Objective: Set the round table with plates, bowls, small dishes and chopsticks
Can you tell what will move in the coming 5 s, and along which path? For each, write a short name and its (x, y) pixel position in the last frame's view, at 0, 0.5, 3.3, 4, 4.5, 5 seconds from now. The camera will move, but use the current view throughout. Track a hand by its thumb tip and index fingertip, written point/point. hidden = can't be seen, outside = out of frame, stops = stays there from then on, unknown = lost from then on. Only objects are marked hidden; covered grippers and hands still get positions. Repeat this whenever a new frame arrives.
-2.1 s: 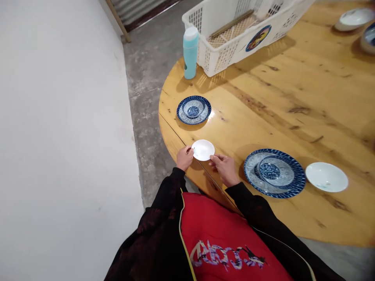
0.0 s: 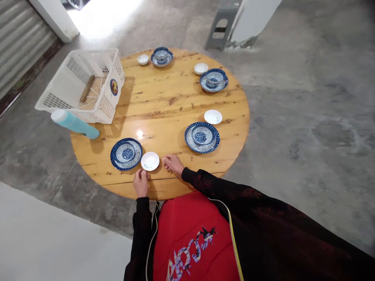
left hand: (144, 170)/(144, 170) (151, 180)/(153, 178) (264, 38)/(264, 41) (213, 20)/(213, 22) (172, 20)/(172, 23) (150, 26)/(150, 29)
right hand: (163, 160)/(164, 162) (179, 178)/(180, 180) (275, 22)/(270, 34) (217, 26)/(216, 33) (175, 21)/(175, 28) (146, 25)/(147, 33)

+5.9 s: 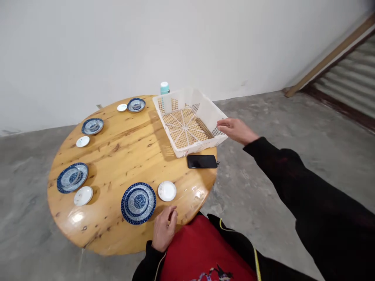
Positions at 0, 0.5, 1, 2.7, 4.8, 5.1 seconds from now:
bundle of wooden chopsticks: (204, 128) (204, 128) hidden (198, 137) hidden (193, 174)
left hand: (175, 213)/(179, 209) (171, 208)/(170, 209) (173, 203)/(171, 204) (176, 202)/(175, 201) (175, 200)/(175, 196) (169, 209)/(170, 205)

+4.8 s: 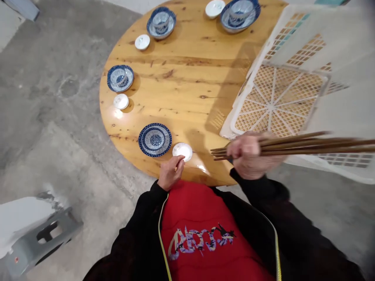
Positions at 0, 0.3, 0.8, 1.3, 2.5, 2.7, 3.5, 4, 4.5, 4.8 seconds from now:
bundle of wooden chopsticks: hidden (222, 159) (238, 155) (190, 156) (157, 142) (157, 141) (171, 142) (173, 146) (175, 145) (176, 151)
left hand: (182, 162)/(185, 159) (172, 163)/(176, 160) (178, 166)/(181, 164) (183, 179)/(181, 184) (155, 163)/(154, 165) (155, 163)/(154, 165) (160, 160)/(165, 166) (167, 164)/(169, 167) (171, 166)/(171, 167) (173, 171)/(171, 173)

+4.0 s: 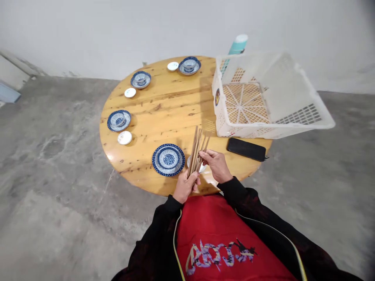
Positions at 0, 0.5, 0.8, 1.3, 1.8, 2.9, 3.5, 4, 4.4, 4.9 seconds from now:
bundle of wooden chopsticks: (195, 154) (197, 153) (199, 158) (199, 162) (193, 169) (188, 175) (189, 174) (187, 174) (186, 173) (188, 177)
left hand: (198, 171)/(198, 176) (202, 172)/(200, 176) (205, 176)/(202, 182) (205, 180)/(202, 185) (200, 185)/(200, 190) (197, 190)/(198, 194) (198, 190)/(198, 193) (197, 189)/(196, 191) (197, 189)/(197, 189) (198, 195)/(199, 194)
right hand: (198, 152)/(200, 158) (204, 153)/(206, 157) (207, 151)/(205, 153) (206, 156)/(205, 159) (195, 152)/(201, 153) (193, 154)/(202, 155) (193, 153)/(201, 154) (194, 153)/(200, 154) (202, 145)/(205, 149) (192, 168)/(199, 175)

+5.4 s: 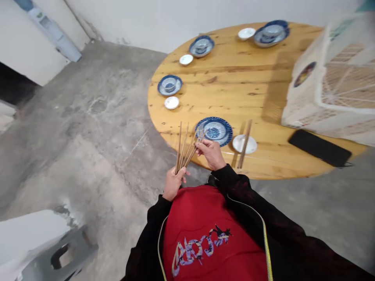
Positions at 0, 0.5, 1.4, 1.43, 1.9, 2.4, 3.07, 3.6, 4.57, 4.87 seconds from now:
bundle of wooden chopsticks: (183, 151) (150, 153) (145, 110) (145, 108) (156, 100) (156, 103) (134, 102) (140, 88) (137, 65) (147, 50)
pair of wooden chopsticks: hidden (165, 149) (165, 112) (166, 110) (172, 103) stops
pair of wooden chopsticks: hidden hidden hidden hidden hidden hidden hidden (147, 90) (146, 70) (157, 60)
left hand: (186, 167)/(187, 172) (152, 167)/(156, 171) (146, 118)/(148, 124) (147, 116)/(148, 122) (155, 110)/(156, 113) (154, 112)/(156, 113) (136, 108)/(139, 113) (134, 95)/(140, 104) (131, 70)/(135, 79) (143, 54)/(144, 64)
right hand: (192, 143)/(198, 150) (163, 139)/(169, 142) (168, 101)/(172, 106) (169, 100)/(173, 104) (177, 96)/(179, 97) (178, 98)/(181, 100) (180, 93)/(180, 98) (136, 79)/(140, 89) (144, 55)/(147, 64) (156, 43)/(158, 52)

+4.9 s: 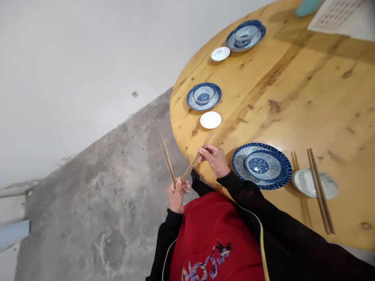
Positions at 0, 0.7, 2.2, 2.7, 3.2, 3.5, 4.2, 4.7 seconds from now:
bundle of wooden chopsticks: (169, 164) (183, 126) (188, 120) (176, 113) (180, 123) (148, 124) (149, 104) (169, 70)
pair of wooden chopsticks: (197, 158) (204, 127) (210, 119) stops
left hand: (182, 177)/(183, 179) (187, 139)/(187, 146) (190, 128)/(192, 131) (179, 123)/(182, 127) (175, 136)/(181, 148) (144, 133)/(150, 143) (138, 110)/(144, 115) (155, 71)/(157, 78)
right hand: (197, 148)/(201, 153) (210, 111)/(214, 116) (220, 107)/(222, 111) (227, 106)/(226, 110) (177, 114)/(179, 124) (147, 112)/(151, 119) (150, 93)/(154, 101) (174, 58)/(175, 69)

